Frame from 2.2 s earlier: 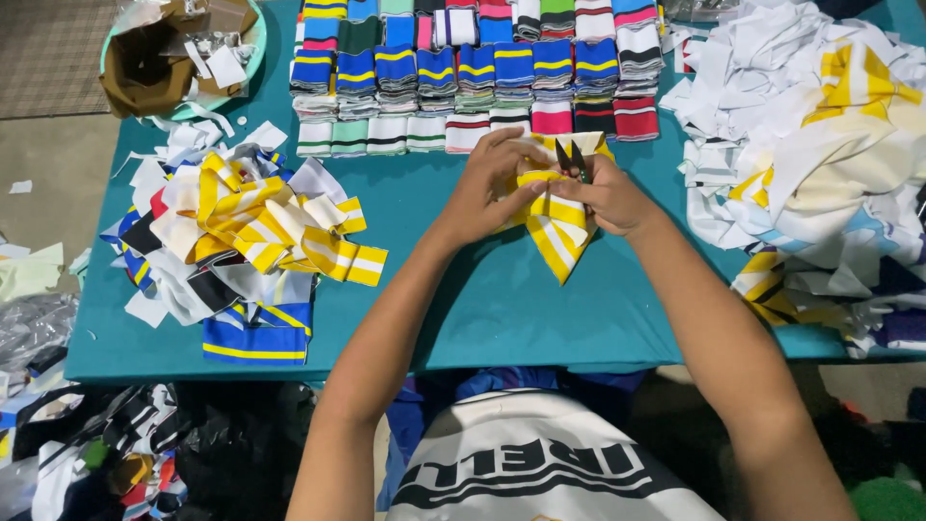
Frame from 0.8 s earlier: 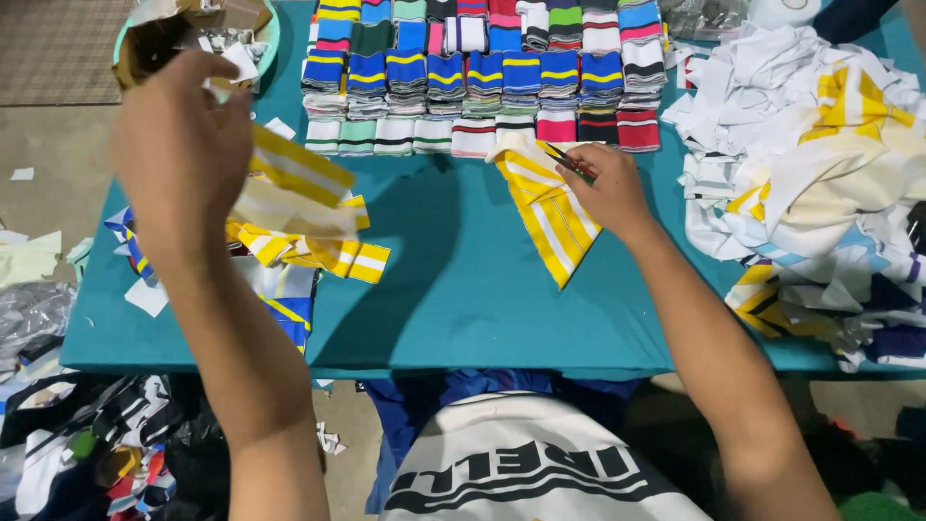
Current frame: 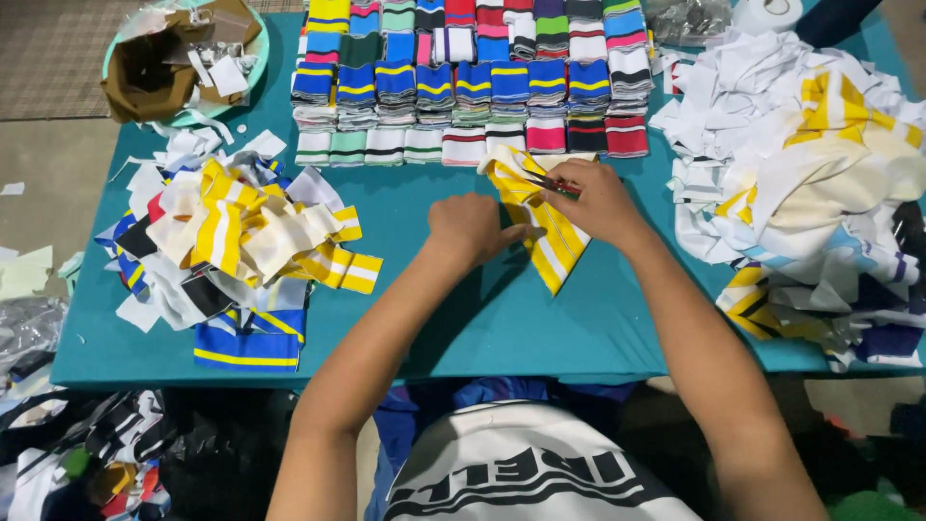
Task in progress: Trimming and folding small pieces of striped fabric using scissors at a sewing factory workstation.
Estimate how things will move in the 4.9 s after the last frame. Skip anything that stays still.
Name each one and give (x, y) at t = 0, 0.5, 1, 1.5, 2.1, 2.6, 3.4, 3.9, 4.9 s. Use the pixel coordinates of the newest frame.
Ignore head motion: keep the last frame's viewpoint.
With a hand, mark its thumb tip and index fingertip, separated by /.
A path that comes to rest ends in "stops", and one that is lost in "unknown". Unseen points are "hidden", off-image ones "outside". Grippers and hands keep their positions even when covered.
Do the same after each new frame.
small black thread snips: (553, 184) (567, 170) (564, 167) (603, 167) (591, 165) (602, 152) (580, 163) (569, 153) (570, 155)
large yellow and white striped fabric piece: (546, 224) (541, 230) (537, 221) (538, 208) (544, 207) (527, 214) (532, 222) (523, 203) (518, 213)
left hand: (526, 225)/(483, 241) (511, 243)/(501, 251) (535, 191)/(538, 195) (495, 167)/(487, 146) (542, 220)/(540, 236) (489, 155)/(502, 184) (476, 151)/(495, 177) (498, 169)/(511, 163) (502, 165)/(515, 180)
right hand: (545, 194)/(542, 188) (563, 188)/(558, 188) (541, 190)/(531, 166) (572, 195)/(561, 179) (569, 194)/(559, 185) (556, 159)/(557, 170) (547, 179)/(553, 193) (557, 162)/(554, 196) (535, 160)/(539, 184)

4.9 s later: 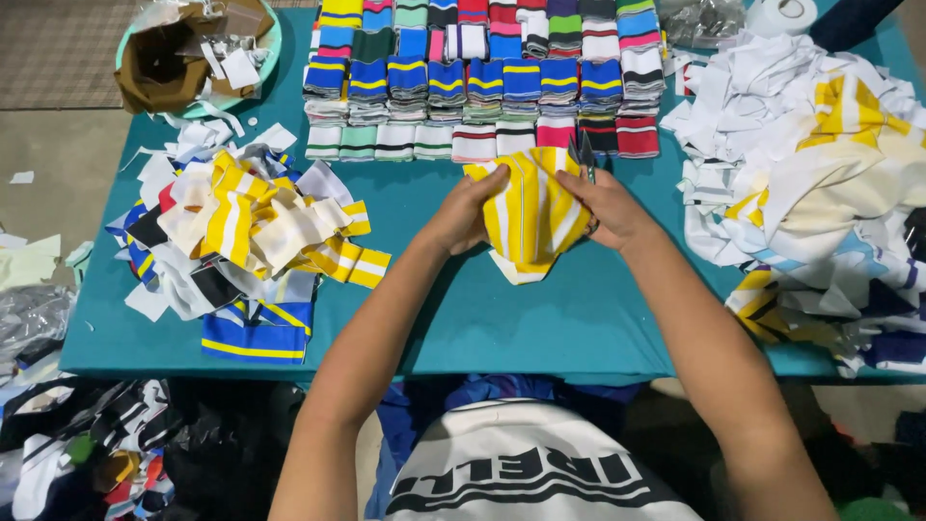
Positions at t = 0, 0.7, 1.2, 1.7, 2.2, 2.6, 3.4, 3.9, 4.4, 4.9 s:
small black thread snips: (583, 155) (587, 161) (601, 152) (622, 149) (554, 183) (554, 190) stops
large yellow and white striped fabric piece: (530, 211) (530, 211) (538, 206) (533, 199) (526, 184) (524, 179) stops
left hand: (515, 163)/(527, 179) (534, 193)/(527, 185) (532, 193)/(519, 203) (512, 167)/(502, 184) (539, 166)/(511, 152) (533, 178)/(499, 153) (536, 184)/(502, 143) (533, 186)/(496, 143) (534, 181)/(493, 134) (535, 189)/(504, 144)
right hand: (548, 160)/(551, 183) (547, 168)/(548, 175) (553, 164)/(564, 166) (580, 157)/(584, 159) (565, 167)/(542, 206) (563, 177)/(545, 217) (553, 177)/(544, 219) stops

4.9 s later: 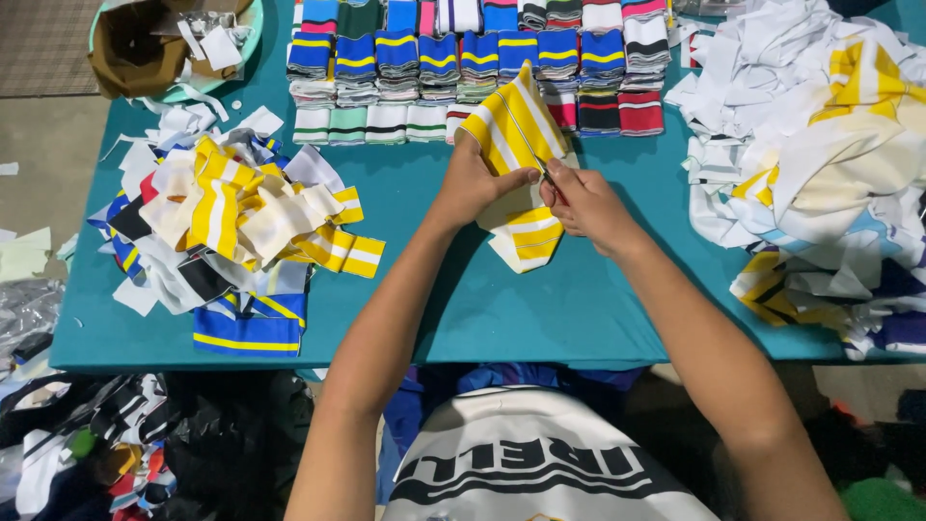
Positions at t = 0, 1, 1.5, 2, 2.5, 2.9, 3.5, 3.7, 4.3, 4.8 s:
left hand: (532, 171)/(499, 124) (533, 178)/(504, 129) (540, 181)/(510, 130) (539, 185)/(512, 128) (538, 184)/(511, 133) (538, 180)/(512, 135) (543, 188)/(518, 138) (542, 197)/(521, 144) (539, 198)/(521, 148) (539, 205)/(525, 151)

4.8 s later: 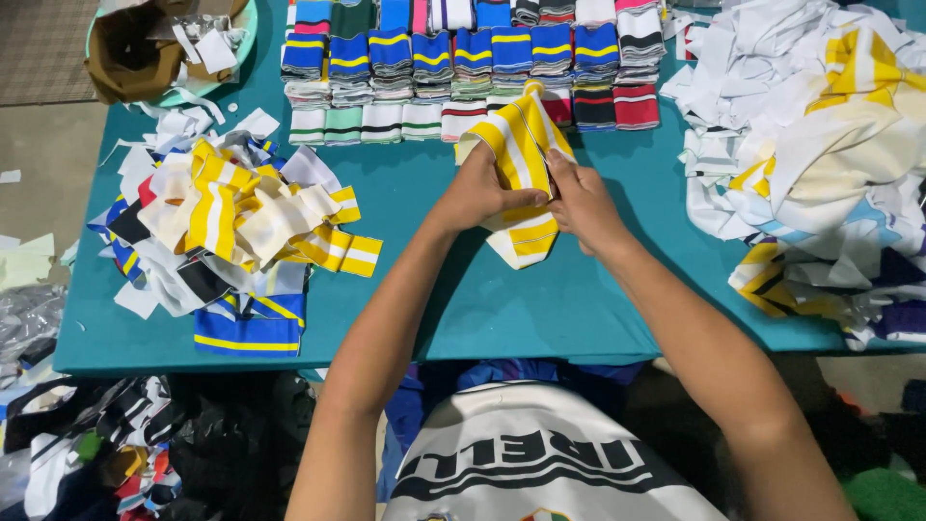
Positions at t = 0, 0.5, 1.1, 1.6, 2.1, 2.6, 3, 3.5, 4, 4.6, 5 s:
small black thread snips: (548, 166) (550, 163) (552, 163) (552, 163) (553, 161) (553, 161) (555, 158) (553, 160) (544, 164) (618, 116) (742, 47)
large yellow and white striped fabric piece: (524, 165) (524, 165) (527, 166) (527, 169) (528, 171) (528, 173) (529, 174) (528, 175) (522, 174) (544, 171) (610, 101)
left hand: (534, 202)/(519, 148) (539, 209)/(527, 150) (533, 211)/(526, 158) (540, 215)/(538, 161) (539, 218)/(539, 166) (541, 221)/(540, 167) (538, 225)/(538, 179) (535, 227)/(535, 190) (546, 223)/(538, 162) (530, 142)/(552, 165) (520, 194)/(536, 109)
right hand: (546, 141)/(552, 194) (545, 135)/(555, 191) (549, 139)/(550, 190) (552, 139)/(549, 189) (554, 138)/(548, 187) (553, 141)/(548, 187) (556, 135)/(550, 186) (555, 139)/(550, 189) (550, 144)/(544, 196) (571, 131)/(588, 137) (700, 94)/(663, 75)

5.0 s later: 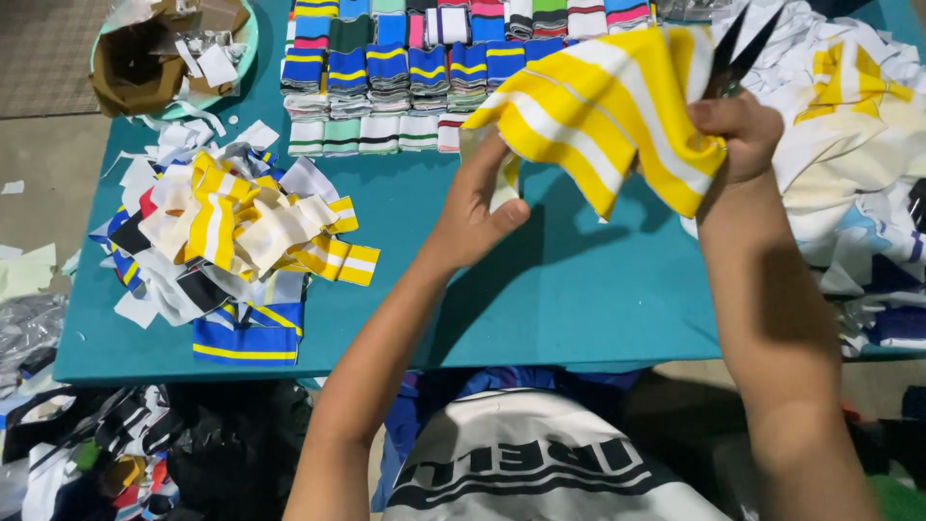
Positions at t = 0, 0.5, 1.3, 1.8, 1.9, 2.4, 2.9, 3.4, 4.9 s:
small black thread snips: (735, 61) (616, 118) (592, 141) (547, 165) (571, 173) (592, 139) (536, 178) (543, 181) (554, 175)
large yellow and white striped fabric piece: (608, 113) (536, 159) (514, 148) (512, 150) (513, 153) (517, 152) (512, 153) (516, 152) (519, 157)
left hand: (519, 203)/(535, 121) (517, 143)/(508, 163) (536, 172)/(505, 149) (516, 159)/(490, 128) (515, 162)/(488, 129) (515, 159)/(493, 154) (510, 149)/(494, 140) (532, 167)/(504, 136) (550, 186)/(518, 142)
right hand: (695, 106)/(659, 87) (585, 141)/(594, 134) (574, 126)/(564, 135) (538, 160)/(530, 162) (527, 186)/(554, 142) (566, 147)/(587, 109) (544, 165)/(537, 200) (551, 174)/(531, 180) (560, 166)/(551, 190)

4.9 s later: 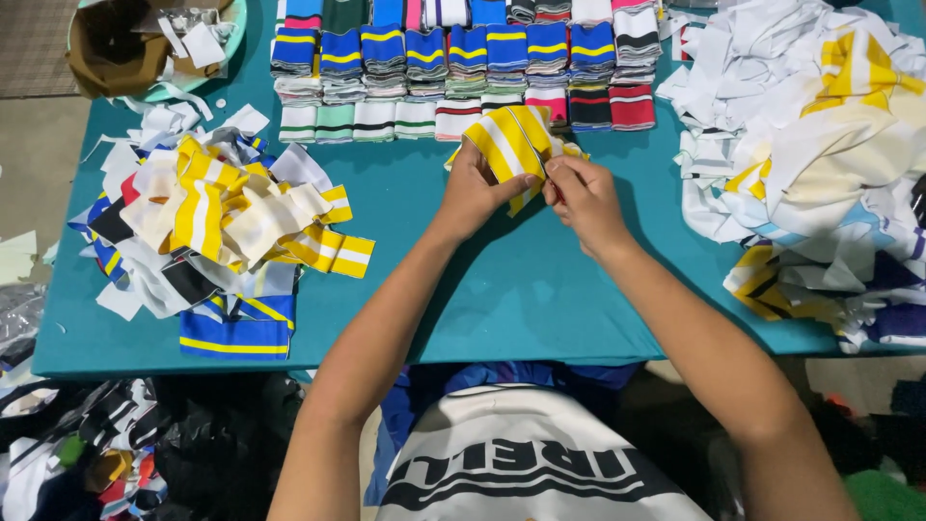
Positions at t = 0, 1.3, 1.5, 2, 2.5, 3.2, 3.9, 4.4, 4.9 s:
left hand: (542, 181)/(509, 135) (545, 186)/(513, 137) (548, 186)/(515, 136) (548, 192)/(516, 143) (532, 163)/(510, 139) (540, 171)/(517, 144) (545, 173)/(519, 146) (545, 179)/(520, 149) (551, 180)/(525, 150)

